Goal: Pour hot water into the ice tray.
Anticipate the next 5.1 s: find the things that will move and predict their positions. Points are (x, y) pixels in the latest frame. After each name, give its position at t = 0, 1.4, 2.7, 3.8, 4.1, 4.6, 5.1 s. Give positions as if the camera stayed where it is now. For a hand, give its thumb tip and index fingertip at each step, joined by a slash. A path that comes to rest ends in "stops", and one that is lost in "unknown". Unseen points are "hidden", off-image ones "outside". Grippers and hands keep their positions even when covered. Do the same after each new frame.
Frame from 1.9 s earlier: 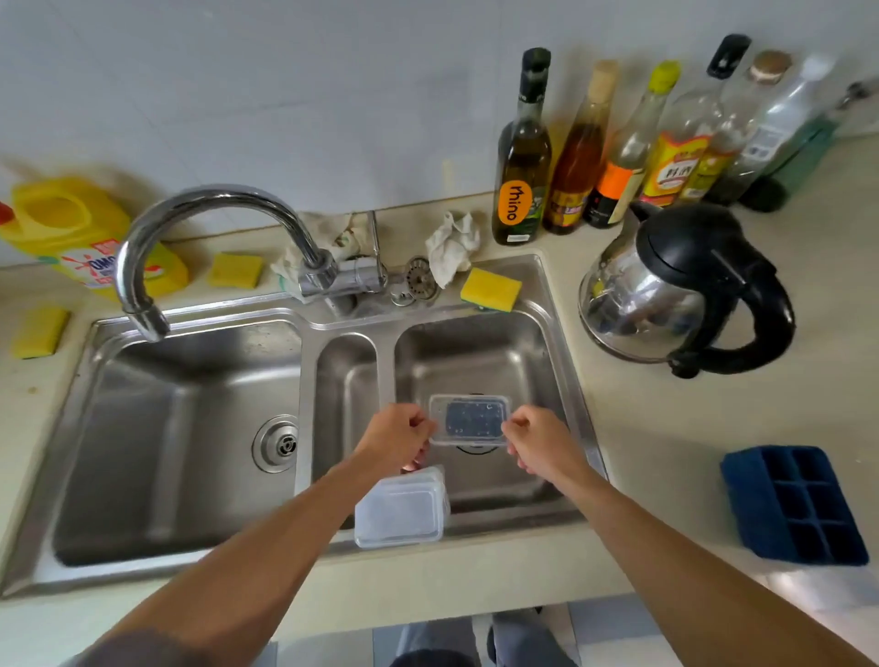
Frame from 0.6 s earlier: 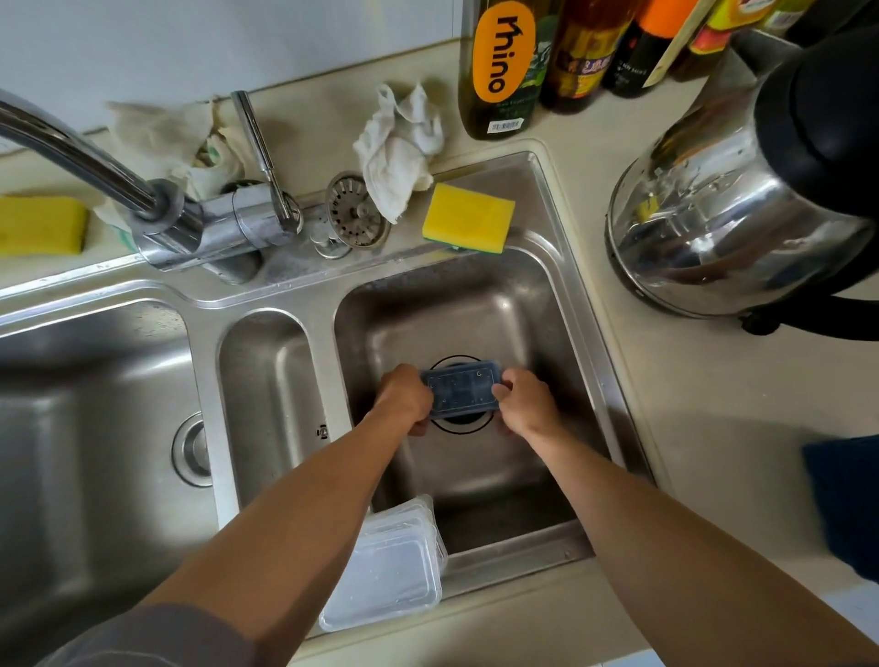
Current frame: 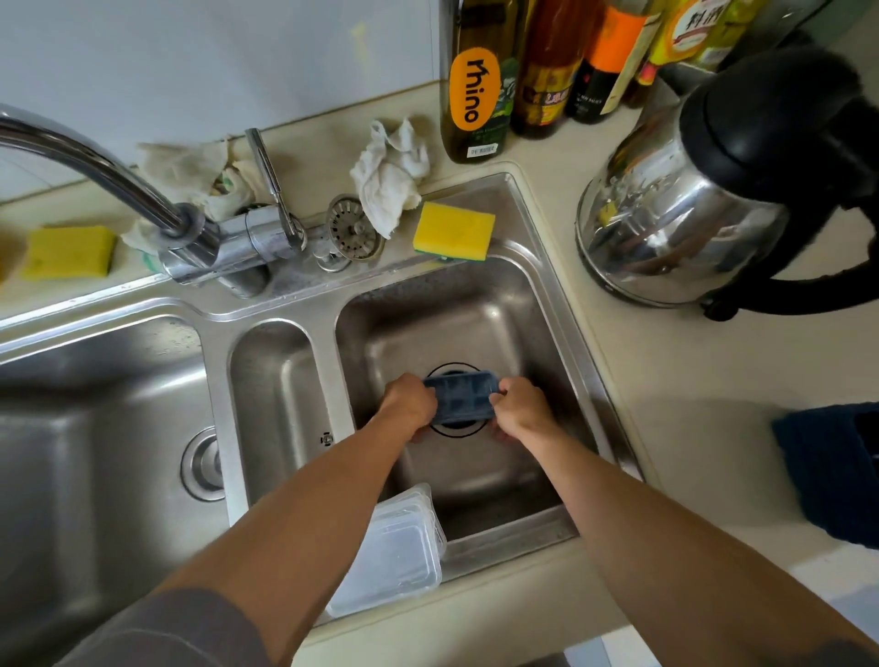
blue ice cube tray: (461, 397) (550, 332) (586, 396) (465, 291) (477, 372) (495, 344) (445, 248)
clear plastic tray lid: (461, 396) (624, 387) (695, 520) (474, 329) (484, 453) (497, 397) (415, 262)
left hand: (428, 386)/(419, 395) (492, 247)/(477, 144) (529, 215)/(519, 298) (437, 90)/(433, 218) (471, 158)/(465, 268) (461, 271)/(476, 292) (415, 201)/(440, 193)
right hand: (493, 391)/(490, 398) (574, 226)/(609, 112) (589, 102)/(566, 275) (473, 330)/(466, 315) (516, 233)/(492, 269) (538, 220)/(511, 252) (478, 276)/(466, 240)

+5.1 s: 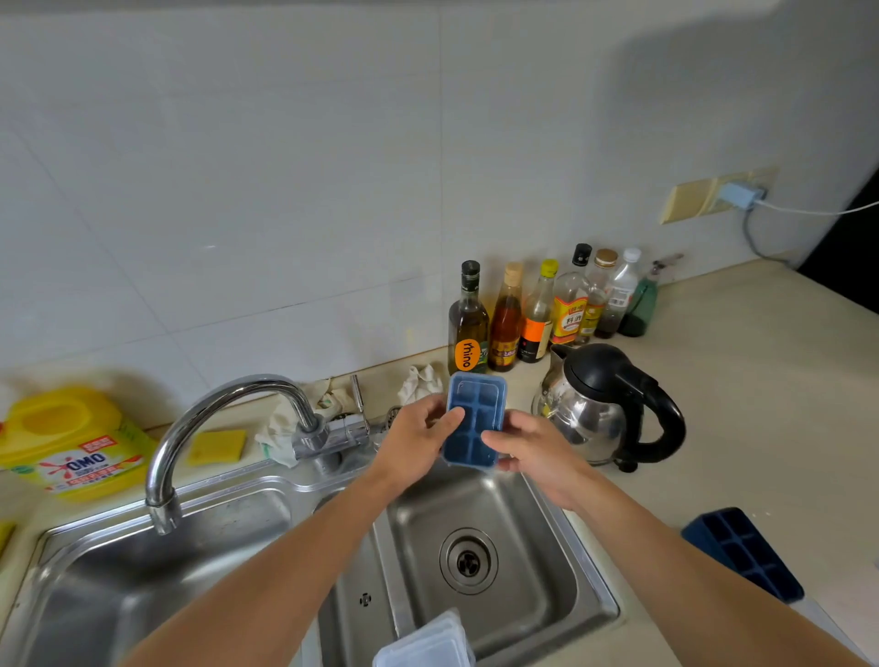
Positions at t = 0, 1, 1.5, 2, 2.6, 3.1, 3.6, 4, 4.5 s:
blue ice cube tray: (474, 421) (492, 416) (704, 407) (725, 497) (732, 499) (739, 496) stops
clear plastic tray lid: (474, 419) (492, 415) (704, 406) (725, 496) (732, 496) (740, 494) stops
blue ice cube tray: (750, 551) (750, 551) (750, 551) (750, 551) (751, 557) (709, 534) (706, 505) (566, 512) (484, 540)
stack of blue ice cube trays: (738, 554) (738, 554) (738, 554) (738, 554) (738, 554) (695, 541) stops
left hand: (457, 408)/(464, 404) (486, 403)/(489, 399) (709, 415)/(710, 425) (705, 511)/(696, 517) (694, 528)/(698, 521) (647, 518)/(650, 512) (648, 475)/(643, 497) (516, 513)/(521, 505) (453, 548)/(452, 537)
right hand: (482, 437)/(475, 423) (511, 429)/(504, 424) (753, 412)/(747, 414) (771, 496)/(764, 497) (768, 490)/(763, 496) (741, 543)/(739, 545) (735, 501)/(734, 505) (590, 494)/(589, 501) (505, 517)/(504, 511)

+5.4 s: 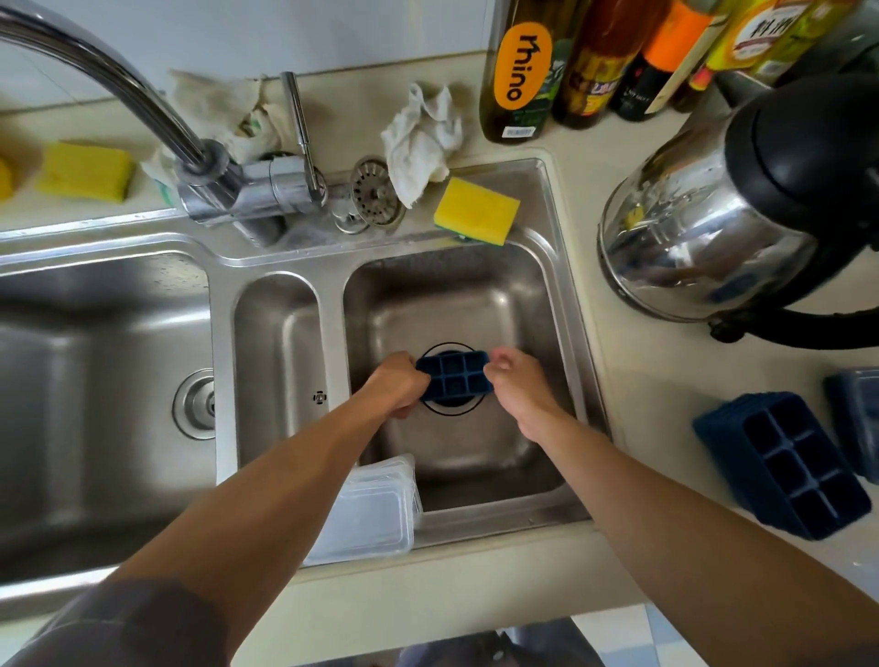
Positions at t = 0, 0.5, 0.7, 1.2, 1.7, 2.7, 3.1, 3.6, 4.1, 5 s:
blue ice cube tray: (453, 375) (480, 384) (449, 396) stops
steel kettle with black handle: (742, 213) (742, 213) (742, 213) (739, 224) (737, 233) (605, 453) (591, 480) (572, 482) (568, 484) (573, 494)
left hand: (422, 379)/(422, 377) (467, 367)/(475, 381) (509, 362)/(527, 381) (609, 366)/(621, 383) (549, 392)/(562, 404) (500, 466)/(543, 495) (488, 500)/(534, 534) (465, 501)/(519, 548) (466, 503)/(516, 541) (471, 519)/(513, 525)
right hand: (491, 367)/(481, 357) (619, 332)/(601, 331) outside/(863, 284) outside/(878, 277) outside/(855, 305) outside/(837, 663) (799, 536)/outside (733, 523)/(732, 640) (711, 513)/(731, 641) (727, 554)/(738, 662)

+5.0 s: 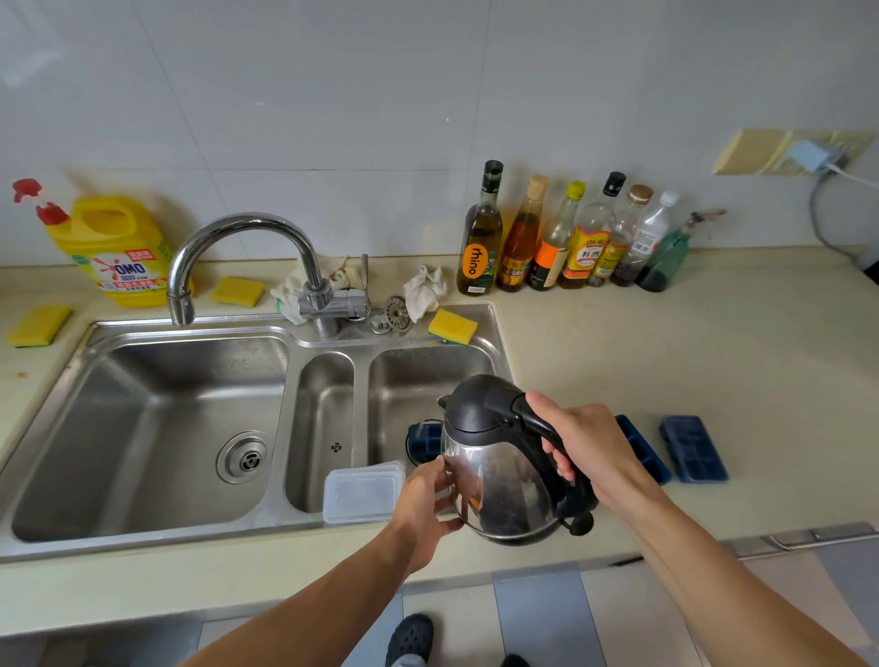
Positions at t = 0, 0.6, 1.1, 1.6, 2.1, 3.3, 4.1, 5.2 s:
steel kettle with black handle: (500, 458) (504, 462) (515, 461) (519, 457) (523, 455) (529, 458) (528, 456) (559, 336)
left hand: (441, 464)/(465, 473) (444, 467)/(466, 475) (455, 463)/(477, 473) (459, 456)/(479, 468) (462, 450)/(481, 463) (469, 452)/(485, 466) (466, 450)/(483, 463) (541, 317)/(553, 300)
right hand: (528, 392)/(543, 447) (533, 397)/(549, 453) (549, 393)/(564, 451) (555, 386)/(571, 445) (562, 383)/(576, 441) (572, 387)/(582, 447) (569, 385)/(579, 445) (622, 291)/(612, 334)

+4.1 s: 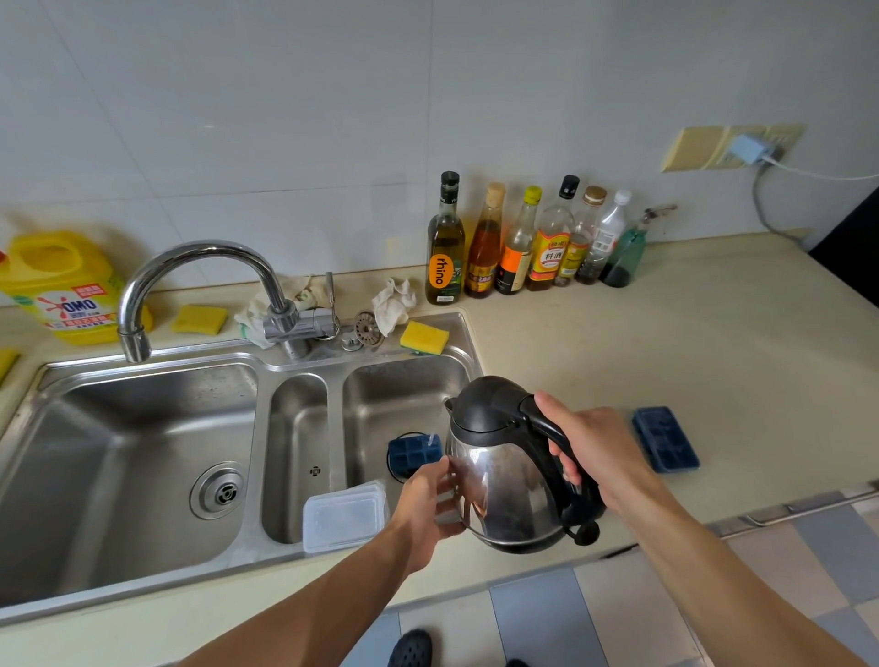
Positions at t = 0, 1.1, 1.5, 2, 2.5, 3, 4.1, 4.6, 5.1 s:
clear plastic tray lid: (343, 518) (343, 518) (343, 518) (343, 518) (351, 522) (373, 493) (418, 462) stops
steel kettle with black handle: (507, 462) (530, 339) (543, 323) (553, 319) stops
left hand: (444, 464)/(462, 475) (508, 324)/(518, 306) (531, 310)/(530, 295) (422, 373)/(426, 375) (308, 509)/(298, 521) (334, 486)/(325, 497) (391, 456)/(387, 449) (389, 462)/(391, 459) (391, 447)/(390, 454)
right hand: (536, 392)/(550, 451) (583, 292)/(577, 335) (596, 293)/(599, 321) (485, 342)/(505, 361) (374, 512)/(396, 524) (401, 481)/(413, 490) (441, 453)/(441, 454) stops

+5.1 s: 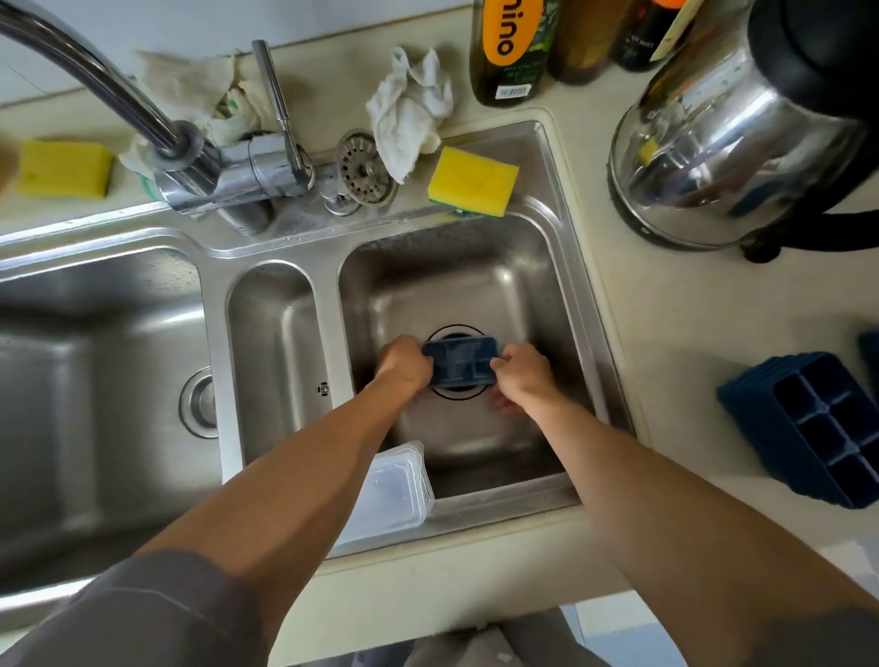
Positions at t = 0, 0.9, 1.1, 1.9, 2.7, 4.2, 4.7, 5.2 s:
blue ice cube tray: (460, 363) (587, 281) (615, 266) (574, 256) (560, 223) (597, 357) (544, 226) (574, 249)
clear plastic tray lid: (460, 362) (594, 281) (623, 265) (580, 255) (566, 221) (599, 356) (547, 223) (579, 248)
left hand: (426, 355)/(425, 360) (536, 168)/(512, 210) (567, 146)/(559, 157) (517, 74)/(545, 189) outside/(537, 143) (629, 276)/(578, 328) (514, 74)/(530, 173) (526, 111)/(532, 189)
right hand: (495, 358)/(491, 367) (659, 124)/(651, 250) (696, 84)/(682, 217) (633, 140)/(602, 268) (590, 184)/(576, 255) (599, 128)/(650, 257) (565, 239)/(557, 276) (617, 287)/(598, 305)

